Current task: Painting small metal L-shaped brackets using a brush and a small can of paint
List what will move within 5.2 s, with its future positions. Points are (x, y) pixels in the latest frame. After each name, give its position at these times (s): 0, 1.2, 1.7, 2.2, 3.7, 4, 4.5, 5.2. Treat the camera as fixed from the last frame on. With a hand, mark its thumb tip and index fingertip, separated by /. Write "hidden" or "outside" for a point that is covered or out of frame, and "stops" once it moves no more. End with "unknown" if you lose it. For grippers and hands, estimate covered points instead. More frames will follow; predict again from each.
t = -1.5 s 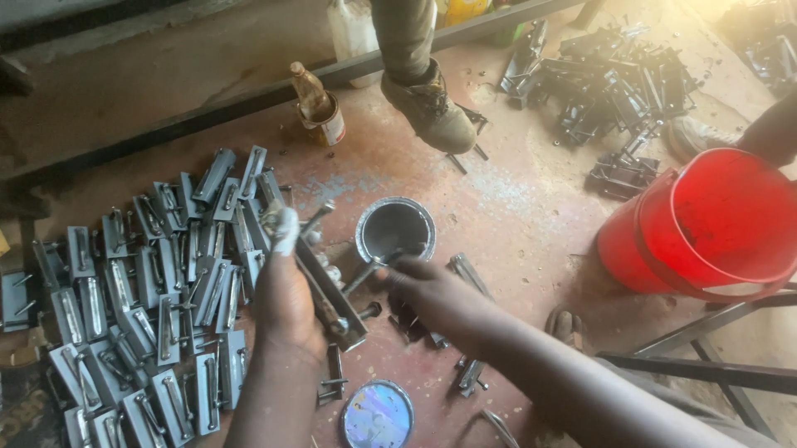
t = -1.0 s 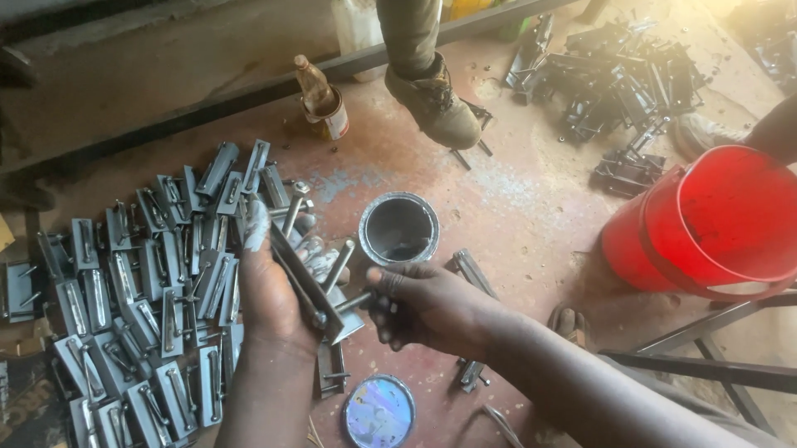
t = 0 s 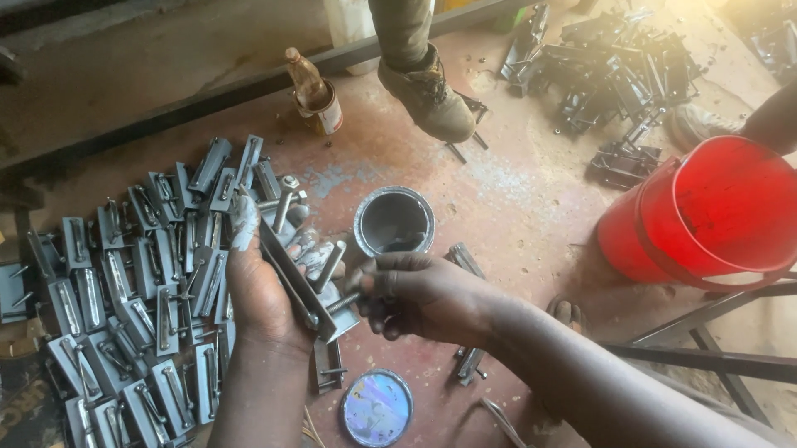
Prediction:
metal bracket pair with U-bolts: (296, 281) (300, 278) (299, 279) (308, 279) (356, 274) stops
left hand: (249, 194)/(308, 205) (254, 187)/(312, 199) (259, 191)/(308, 205) (272, 191)/(316, 211) (371, 207)/(347, 224) (375, 210)/(350, 227) (367, 206)/(349, 220) (373, 203)/(360, 218)
right hand: (360, 277)/(357, 290) (365, 273)/(353, 281) (368, 262)/(360, 266) (375, 255)/(370, 255) (394, 228)/(384, 221) (385, 230)/(382, 215) (392, 223)/(388, 214) (395, 213)/(391, 211)

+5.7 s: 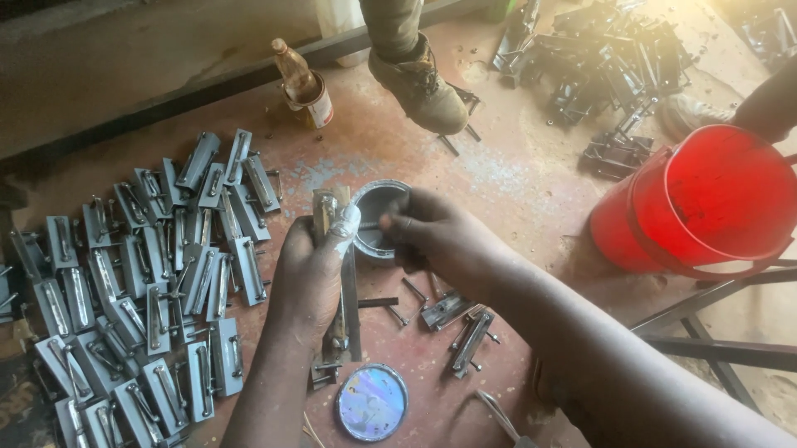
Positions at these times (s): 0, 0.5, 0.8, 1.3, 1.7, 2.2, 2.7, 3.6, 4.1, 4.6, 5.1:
metal bracket pair with U-bolts: (345, 271) (353, 278) (345, 276) (352, 277) (352, 273) (355, 274) (364, 271) hidden hidden hidden hidden
metal bracket pair with U-bolts: (433, 285) (433, 285) (433, 285) (433, 285) (433, 285) (433, 285) (433, 285) (433, 285) (436, 260) (462, 235) hidden
left hand: (359, 201)/(345, 216) (366, 177)/(393, 206) (347, 185)/(377, 183) (351, 179)/(372, 201) (347, 185)/(358, 214) (344, 204)/(360, 225) (365, 215)/(336, 232) (372, 249)/(351, 244) (379, 239)/(359, 245) (389, 235)/(381, 247) (306, 181)/(369, 199)
right hand: (382, 218)/(382, 218) (396, 200)/(381, 189) (400, 186)/(387, 189) (397, 195)/(391, 191) (401, 196)/(393, 210) (726, 145)/(715, 158) (479, 192)/(468, 196) (394, 347)/(400, 337) (471, 276)/(481, 259) (477, 225)/(496, 241) (383, 278)/(388, 260)

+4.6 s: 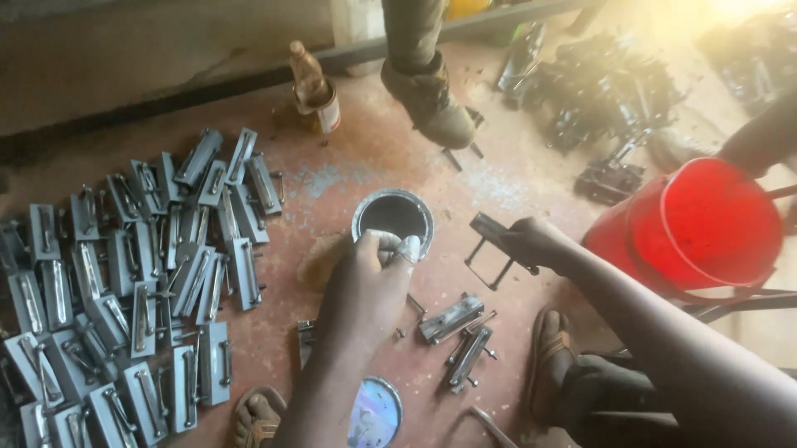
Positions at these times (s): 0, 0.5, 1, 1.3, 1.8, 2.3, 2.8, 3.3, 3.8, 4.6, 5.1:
metal bracket pair with U-bolts: (501, 241) (453, 238) (511, 229) (500, 221) (559, 232) (548, 233) (530, 242) (537, 244) (527, 245) stops
left hand: (416, 239)/(401, 252) (345, 178)/(395, 202) (381, 197)/(381, 212) (408, 208)/(390, 234) (420, 226)/(398, 233) (432, 234)/(396, 235) (427, 230)/(393, 228) (425, 230)/(390, 229) stops
right hand: (486, 237)/(502, 253) (407, 282)/(408, 264) (415, 279)/(410, 257) (406, 297)/(399, 267) (448, 228)/(444, 221) (445, 216)/(440, 203) (440, 225)/(436, 210) (442, 209)/(432, 225) (437, 223)/(427, 211) (439, 221)/(435, 210) (444, 202)/(430, 225)

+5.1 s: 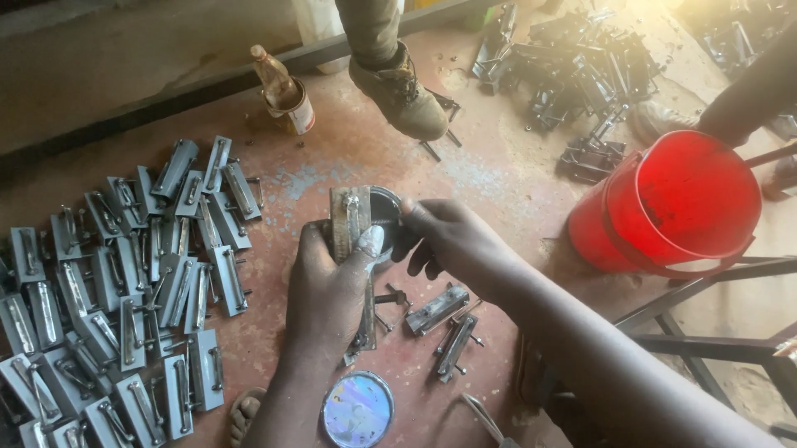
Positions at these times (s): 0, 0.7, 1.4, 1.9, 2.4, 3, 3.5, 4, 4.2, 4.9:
metal bracket pair with U-bolts: (356, 261) (354, 261) (341, 258) (315, 251) (311, 251) (296, 251) (308, 249) stops
left hand: (371, 232)/(343, 233) (377, 232)/(353, 230) (359, 219)/(328, 227) (323, 215)/(297, 224) (316, 209)/(293, 218) (306, 212)/(280, 220) (316, 210)/(288, 219) stops
right hand: (395, 202)/(389, 224) (390, 215)/(386, 220) (386, 230)/(388, 255) (368, 251)/(372, 269) (385, 233)/(383, 261) (380, 235)/(374, 265) (359, 250)/(365, 268) (355, 259)/(359, 259) (364, 254)/(358, 248) (362, 264)/(358, 266)

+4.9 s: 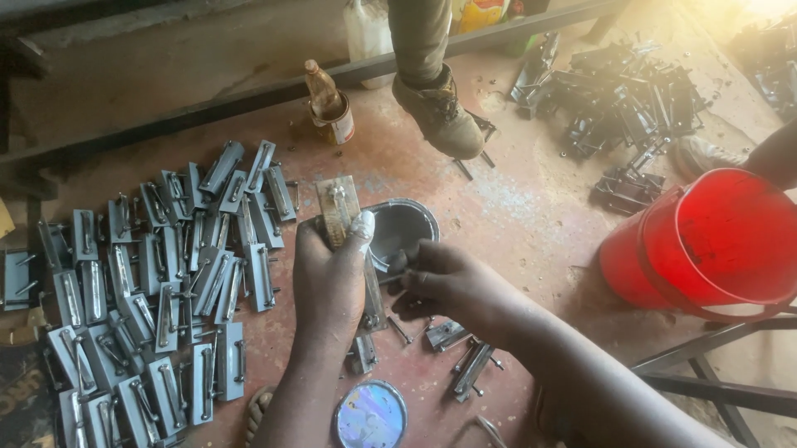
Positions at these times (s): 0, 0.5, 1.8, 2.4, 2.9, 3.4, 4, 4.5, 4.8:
metal bracket pair with U-bolts: (355, 253) (354, 252) (344, 253) (327, 247) (329, 247) (324, 245) (320, 246) (331, 248) (330, 248)
left hand: (367, 214)/(336, 223) (366, 215)/(335, 223) (330, 198)/(337, 214) (302, 198)/(350, 205) (304, 197)/(347, 203) (303, 198)/(344, 204) (299, 200)/(339, 206) (308, 196)/(338, 200) (306, 193)/(342, 199)

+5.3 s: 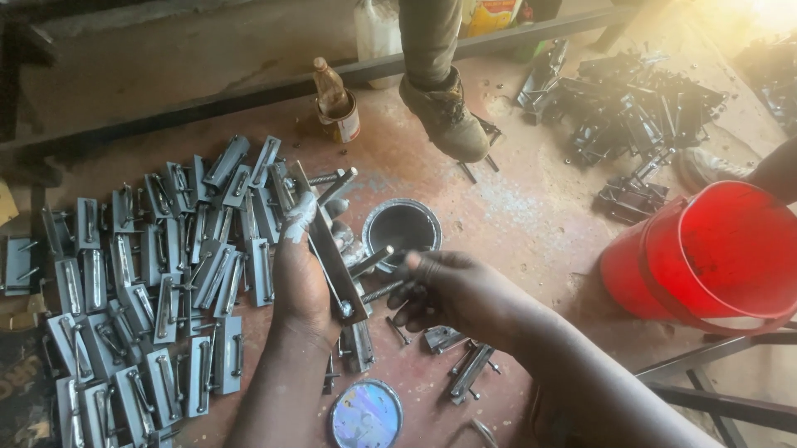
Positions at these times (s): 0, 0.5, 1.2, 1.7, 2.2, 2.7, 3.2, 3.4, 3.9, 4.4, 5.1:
metal bracket pair with U-bolts: (330, 245) (397, 281) (392, 278) (387, 277) (386, 277) (393, 278) (398, 282) (389, 279) (392, 282) (395, 283) (349, 295)
left hand: (307, 197)/(345, 205) (406, 222)/(430, 249) (402, 220)/(411, 238) (404, 222)/(408, 248) (401, 216)/(414, 240) (414, 219)/(426, 234) (425, 222)/(429, 241) (419, 218)/(420, 241) (420, 220)/(424, 237) (427, 228)/(436, 234) (370, 280)/(341, 288)
right hand: (406, 264)/(392, 277) (457, 210)/(439, 226) (451, 223)/(433, 202) (463, 225)/(441, 204) (466, 224)/(443, 197) (454, 218)/(445, 222) (452, 209)/(434, 216) (454, 220)/(441, 211) (453, 217)/(437, 217) (453, 211)/(431, 222) (458, 221)/(449, 224)

